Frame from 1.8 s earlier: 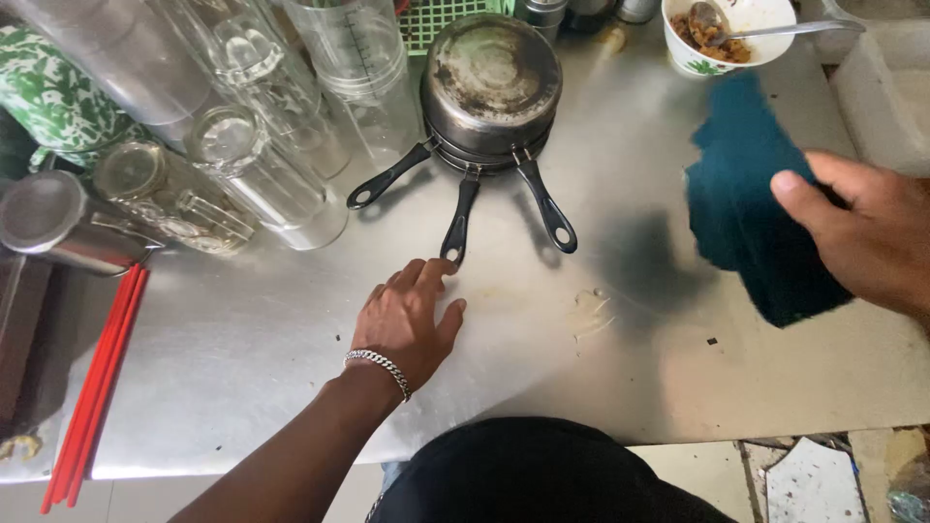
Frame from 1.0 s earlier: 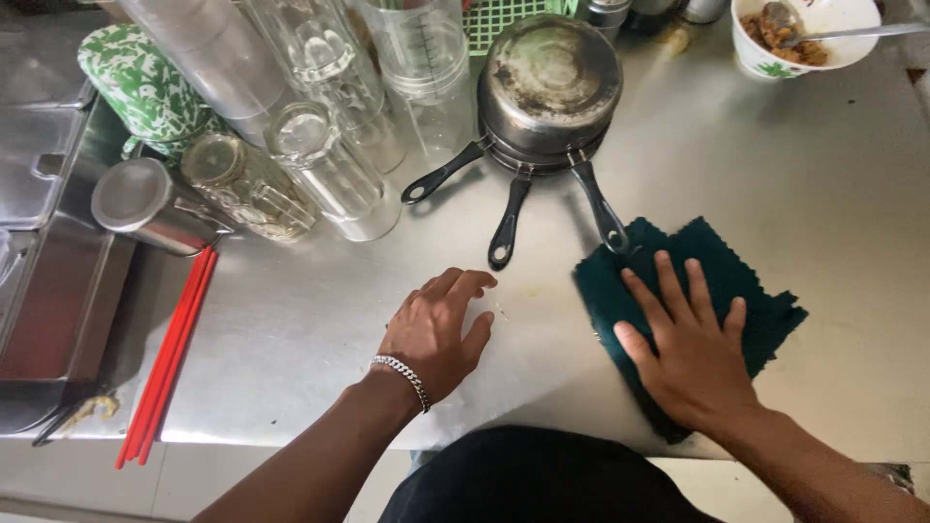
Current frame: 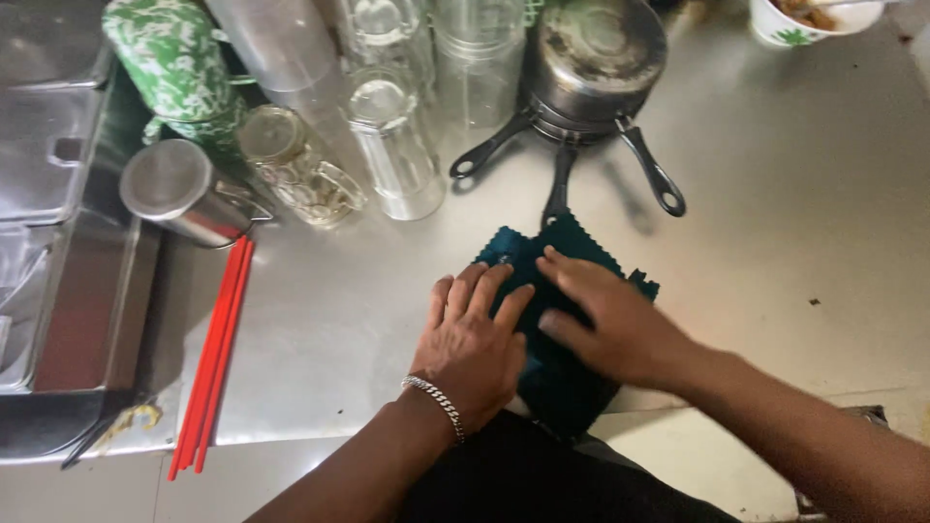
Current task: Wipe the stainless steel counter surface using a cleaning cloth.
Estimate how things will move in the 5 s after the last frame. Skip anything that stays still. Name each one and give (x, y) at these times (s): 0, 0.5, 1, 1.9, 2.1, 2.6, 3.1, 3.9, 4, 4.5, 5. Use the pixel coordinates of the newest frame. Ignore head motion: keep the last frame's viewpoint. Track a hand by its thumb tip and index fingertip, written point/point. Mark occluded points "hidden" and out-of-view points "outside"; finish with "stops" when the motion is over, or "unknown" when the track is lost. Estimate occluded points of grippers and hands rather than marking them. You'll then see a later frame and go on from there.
dark teal cleaning cloth: (559, 320) (511, 309) (314, 327) (424, 312) (468, 307) (604, 297) (766, 272) (929, 296) outside (868, 242) (792, 165)
left hand: (521, 341)/(526, 285) (550, 377)/(566, 322) (371, 367)/(373, 298) (487, 359)/(487, 288) (530, 360)/(533, 290) (664, 361)/(677, 296) (775, 280)/(803, 220) (743, 245)/(762, 196) (739, 246)/(754, 197) (685, 239)/(697, 195) (693, 217)/(708, 197)
right hand: (549, 321)/(543, 261) (637, 301)/(630, 261) (624, 306)/(621, 270) (653, 307)/(645, 276) (680, 297)/(664, 267) (744, 281)/(725, 262) (820, 287)/(819, 265) (887, 301)/(918, 256) (904, 299)/outside (821, 237)/(859, 203) (740, 171)/(757, 129)

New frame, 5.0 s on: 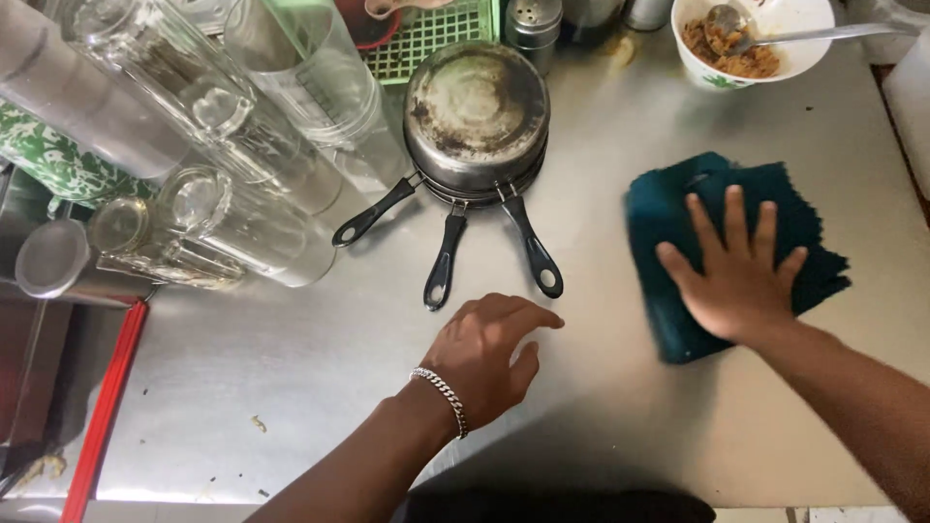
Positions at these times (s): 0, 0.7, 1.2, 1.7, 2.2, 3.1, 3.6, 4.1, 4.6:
dark teal cleaning cloth: (727, 250) (708, 212) (653, 127) (625, 113) (616, 149) (761, 224) (711, 268) (840, 261) (806, 157)
left hand: (530, 350)/(551, 327) (533, 299)/(545, 285) (541, 255)/(560, 228) (552, 226)/(558, 209) (546, 236)/(554, 222) (544, 258)/(553, 244) (583, 313)/(589, 278) (570, 320)/(574, 286) (564, 346)/(563, 311)
right hand: (662, 256)/(695, 201) (661, 236)/(669, 180) (612, 145)/(625, 98) (593, 109)/(606, 70) (580, 176)/(576, 133) (715, 238)/(730, 187) (649, 287)/(666, 225) (783, 270)/(809, 217) (772, 152)/(798, 109)

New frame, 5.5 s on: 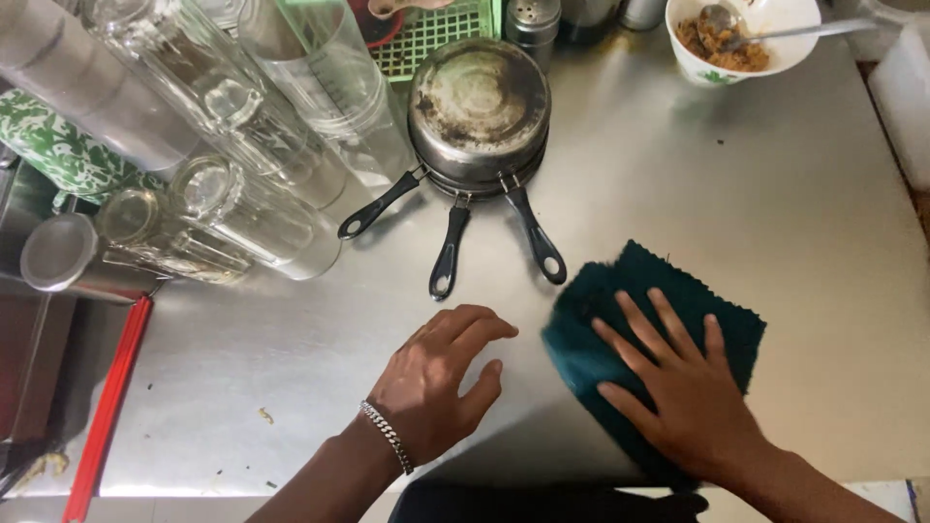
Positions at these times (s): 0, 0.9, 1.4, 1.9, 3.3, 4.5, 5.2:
dark teal cleaning cloth: (654, 356) (738, 393) (803, 362) (615, 385) (297, 414) (161, 407) (180, 411)
left hand: (497, 367)/(507, 336) (443, 403)/(454, 360) (388, 434)/(394, 383) (354, 476)/(364, 428) (310, 476)/(314, 411) (217, 437)/(188, 382) (230, 447)/(216, 374)
right hand: (603, 388)/(599, 319) (691, 418)/(706, 347) (767, 349)/(815, 304) (546, 388)/(597, 329) (574, 353)/(582, 328) (594, 362)/(601, 339) (458, 390)/(477, 342)

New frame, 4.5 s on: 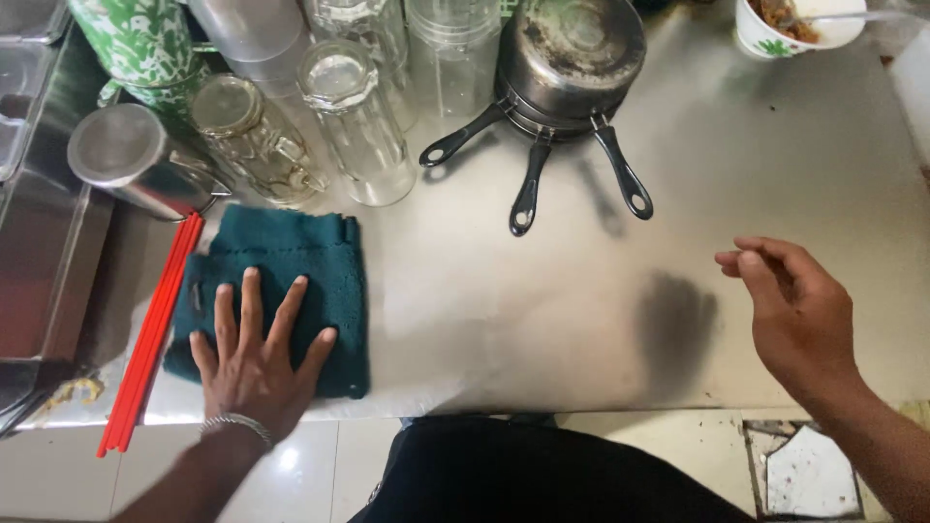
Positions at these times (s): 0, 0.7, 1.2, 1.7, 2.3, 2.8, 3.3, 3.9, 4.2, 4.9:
dark teal cleaning cloth: (273, 302) (300, 305) (363, 327) (306, 322) (346, 321) (479, 298) (640, 302) (701, 283) (776, 261) (757, 295)
left hand: (332, 339)/(299, 280) (354, 346)/(335, 272) (419, 380)/(405, 303) (355, 369)/(338, 295) (401, 373)/(389, 298) (527, 357)/(521, 285) (639, 335)/(646, 272) (580, 300)/(584, 264) (565, 298)/(568, 261) (523, 289)/(529, 247)
right hand: (753, 259)/(744, 246) (630, 279)/(639, 241) (627, 292)/(631, 257) (610, 285)/(615, 254) (609, 299)/(611, 269) (654, 313)/(651, 282) (651, 327)/(655, 272) (681, 320)/(671, 250) (754, 290)/(755, 225) (717, 345)/(721, 260)

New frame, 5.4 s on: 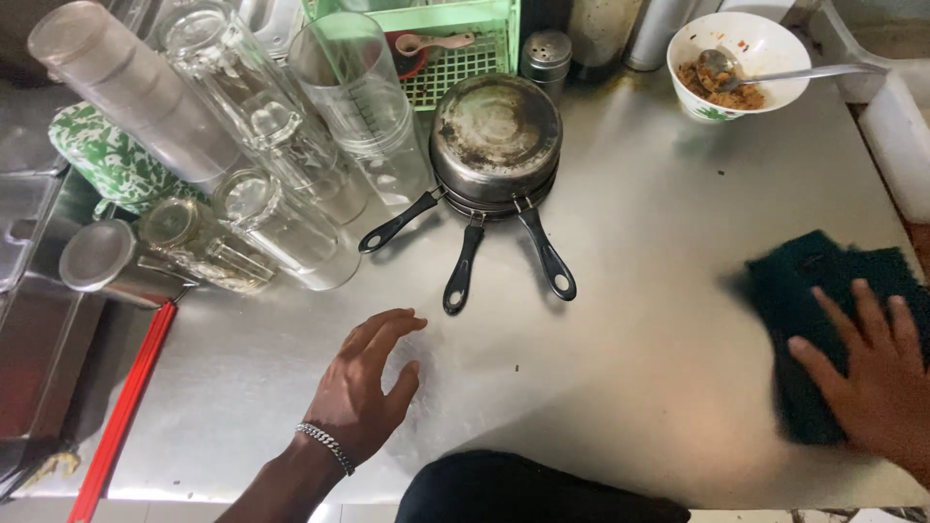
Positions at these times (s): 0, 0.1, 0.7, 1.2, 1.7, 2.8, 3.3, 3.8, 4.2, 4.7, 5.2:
dark teal cleaning cloth: (840, 334) (844, 318) (912, 415) (893, 406) (872, 364) (812, 239) (711, 181) (700, 199) (639, 151) (630, 151) (660, 179)
left hand: (414, 369)/(419, 327) (409, 373)/(416, 329) (452, 369)/(463, 323) (588, 342)/(600, 309) (633, 331)/(648, 293) (598, 313)/(603, 274) (509, 321)/(511, 282) (469, 328)/(469, 291) (461, 312)/(459, 278) (460, 270)/(464, 238) (440, 250)/(442, 221)
right hand: (762, 367)/(741, 324) (787, 351)/(783, 309) (842, 443)/(860, 390) (825, 412)/(874, 352) (811, 374)/(841, 308) (759, 263)/(788, 211) (671, 206)/(689, 153) (678, 226)/(676, 176) (624, 156)/(634, 115) (601, 170)/(607, 123) (641, 209)/(640, 162)

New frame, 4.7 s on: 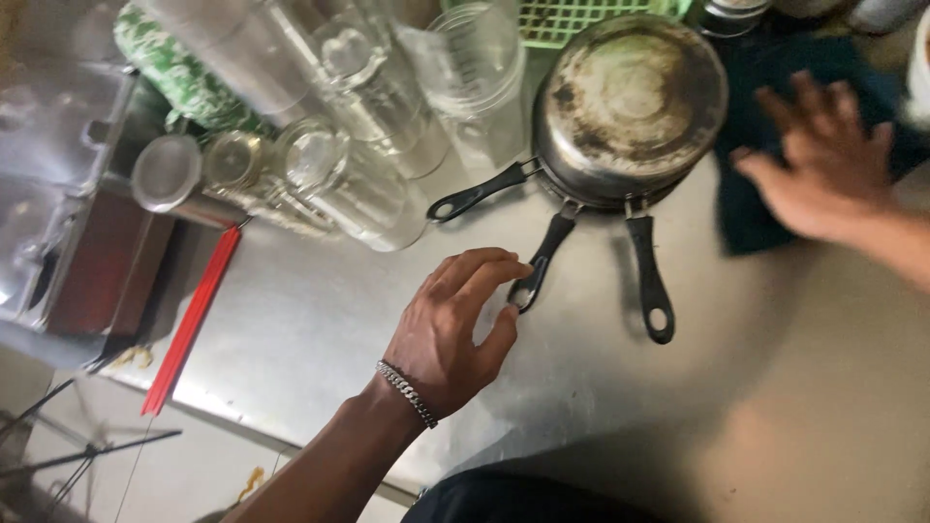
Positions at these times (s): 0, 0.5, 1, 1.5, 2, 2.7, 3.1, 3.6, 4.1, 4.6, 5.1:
dark teal cleaning cloth: (802, 142) (835, 203) (802, 109) (785, 188) (704, 409) (533, 468) (437, 414) (428, 405) (335, 380) (250, 329) (251, 323)
left hand: (508, 312)/(522, 274) (490, 273)/(501, 237) (456, 289)/(462, 251) (476, 276)/(487, 236) (388, 386)/(400, 350) (325, 463)/(341, 421) (357, 485)/(373, 423) (442, 467)/(465, 406) (351, 431)/(362, 368) (281, 361)/(274, 303) (289, 347)/(267, 294)
right hand: (744, 162)/(781, 91) (786, 237)/(812, 169) (756, 106)/(790, 39) (714, 222)/(748, 149) (643, 427)/(675, 355) (503, 517)/(495, 438) (412, 475)/(399, 388) (481, 489)/(486, 408) (478, 471)/(476, 410) (473, 469)/(476, 402) (490, 472)/(501, 409)

